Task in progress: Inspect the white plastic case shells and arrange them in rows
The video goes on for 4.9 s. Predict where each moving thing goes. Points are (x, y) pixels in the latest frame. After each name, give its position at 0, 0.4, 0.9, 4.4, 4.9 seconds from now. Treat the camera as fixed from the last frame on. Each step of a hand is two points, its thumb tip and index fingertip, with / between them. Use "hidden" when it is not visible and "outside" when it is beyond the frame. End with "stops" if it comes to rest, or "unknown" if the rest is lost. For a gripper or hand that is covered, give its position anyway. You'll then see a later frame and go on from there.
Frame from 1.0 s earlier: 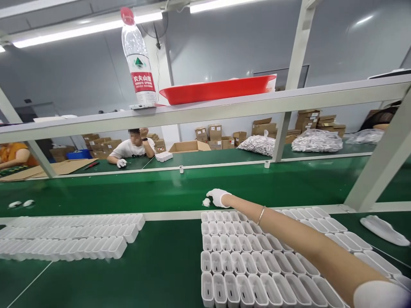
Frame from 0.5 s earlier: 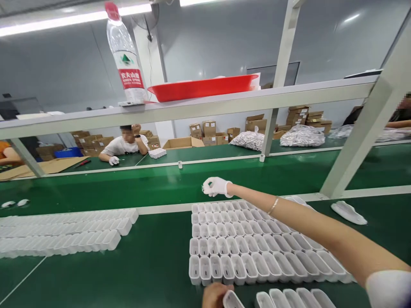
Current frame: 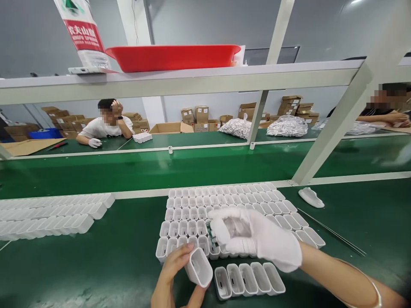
white plastic case shell: (199, 267) (200, 275) (202, 275) (236, 173) (236, 173)
white case insert with circuit board: (219, 231) (221, 260) (222, 262) hidden hidden
left hand: (204, 278)/(188, 256) (200, 275)/(200, 256) (204, 276)/(203, 253) unknown
right hand: (226, 257)/(210, 227) (226, 281)/(218, 273) (225, 284)/(228, 286) (250, 241)/(235, 224) outside/(244, 244)

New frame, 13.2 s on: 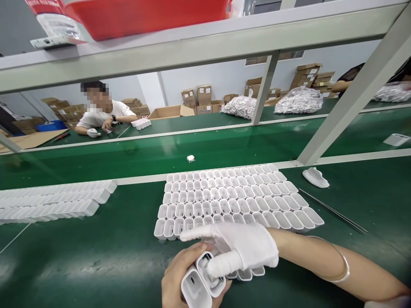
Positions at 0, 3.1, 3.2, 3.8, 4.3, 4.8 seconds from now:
pair of white plastic case shells: (202, 282) hidden hidden (197, 266) stops
white case insert with circuit board: (191, 158) (228, 151) (221, 158) (200, 258) stops
right hand: (208, 301)/(177, 241) (219, 154)/(220, 152) (214, 168)/(215, 159) (203, 271)/(210, 274) (200, 268)/(211, 282) (201, 270)/(207, 279)

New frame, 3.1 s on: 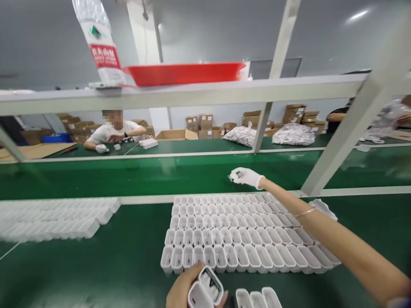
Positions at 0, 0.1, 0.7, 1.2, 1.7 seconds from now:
white case insert with circuit board: (234, 176) (228, 183) (220, 294) (221, 298) (220, 297)
right hand: (226, 179)/(227, 177) (223, 193)/(223, 184) outside (219, 307)/outside outside

